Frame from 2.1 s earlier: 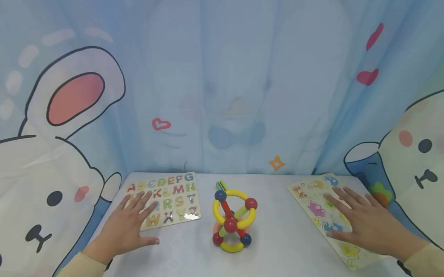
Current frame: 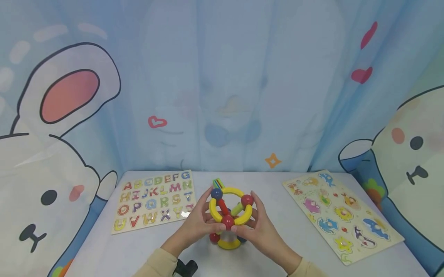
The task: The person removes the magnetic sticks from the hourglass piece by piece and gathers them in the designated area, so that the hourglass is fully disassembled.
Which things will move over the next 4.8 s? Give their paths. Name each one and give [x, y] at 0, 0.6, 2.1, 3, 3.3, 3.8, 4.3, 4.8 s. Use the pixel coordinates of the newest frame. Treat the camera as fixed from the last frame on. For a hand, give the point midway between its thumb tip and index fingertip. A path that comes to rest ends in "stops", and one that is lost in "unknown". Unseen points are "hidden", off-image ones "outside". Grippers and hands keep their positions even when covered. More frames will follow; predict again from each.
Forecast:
curved yellow magnetic stick: [214, 211] [214, 213] [217, 218] [221, 222] stops
blue magnetic ball: [216, 193] [213, 196] [209, 202] stops
curved yellow magnetic stick: [233, 190] [229, 190] [223, 191] stops
left hand: [233, 200] [230, 202] [228, 206] [242, 220] stops
right hand: [253, 204] [252, 203] [252, 203] [246, 219] stops

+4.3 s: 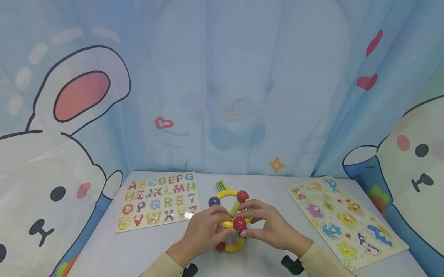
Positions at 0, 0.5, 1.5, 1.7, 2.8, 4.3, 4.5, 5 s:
curved yellow magnetic stick: [225, 224] [225, 224] [224, 225] [224, 226] [215, 236] [181, 249] [180, 250] [172, 247]
left hand: [247, 223] [247, 223] [245, 224] [245, 225] [238, 232] [201, 248] [203, 250] [195, 243]

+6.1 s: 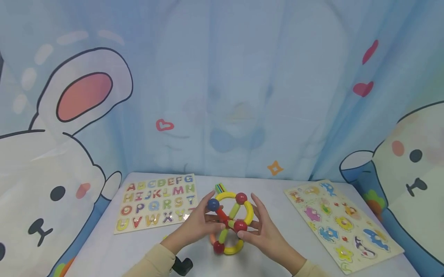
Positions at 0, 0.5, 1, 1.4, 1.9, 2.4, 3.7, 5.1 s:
blue magnetic ball: [213, 205] [213, 205] [210, 206] [211, 210] [213, 215] [214, 214] [226, 217] [237, 226]
curved yellow magnetic stick: [225, 195] [225, 195] [219, 195] [218, 196] [217, 199] [218, 199] [219, 202] [219, 220]
left hand: [233, 205] [235, 211] [233, 213] [234, 217] [229, 205] [226, 199] [235, 199] [233, 208]

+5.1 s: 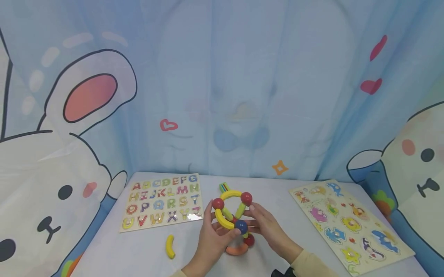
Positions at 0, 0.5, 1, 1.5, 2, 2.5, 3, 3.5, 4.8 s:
blue magnetic ball: [241, 226] [241, 227] [240, 226] [239, 226] [239, 226] [240, 226] [240, 226] [240, 225] [261, 220]
left hand: [237, 208] [241, 215] [244, 220] stops
right hand: [258, 201] [254, 220] [247, 224] [247, 224] [246, 225] [247, 225] [247, 224] [247, 223] [268, 218]

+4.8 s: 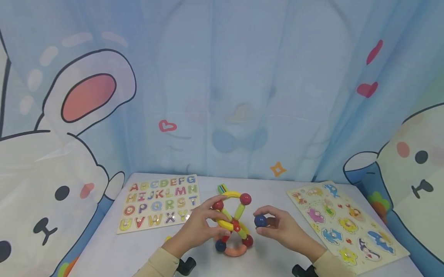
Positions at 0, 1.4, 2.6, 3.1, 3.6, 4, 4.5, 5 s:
blue magnetic ball: [260, 221] [273, 226] stops
curved yellow magnetic stick: [225, 225] [225, 225] [225, 225] [226, 225] [225, 226] [224, 227] [224, 229] [204, 237]
left hand: [242, 224] [243, 225] [243, 225] [243, 226] [243, 226] [243, 227] [242, 229] [224, 238]
right hand: [266, 219] [283, 223] [252, 194] stops

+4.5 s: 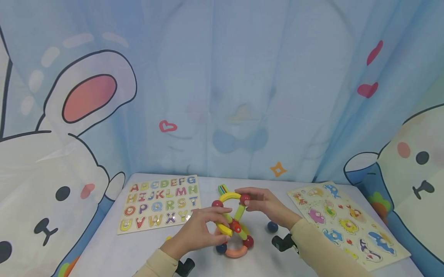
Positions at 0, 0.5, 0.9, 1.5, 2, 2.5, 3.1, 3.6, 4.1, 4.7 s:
curved yellow magnetic stick: [224, 229] [205, 238] [182, 249] [180, 252] stops
left hand: [242, 230] [224, 239] [202, 250] [201, 255] [200, 250] [233, 202] [237, 202] [237, 203] [238, 209] [232, 207]
right hand: [252, 195] [251, 195] [252, 195] [251, 195] [251, 195] [252, 194] [255, 199] [257, 214] [253, 218] [250, 218]

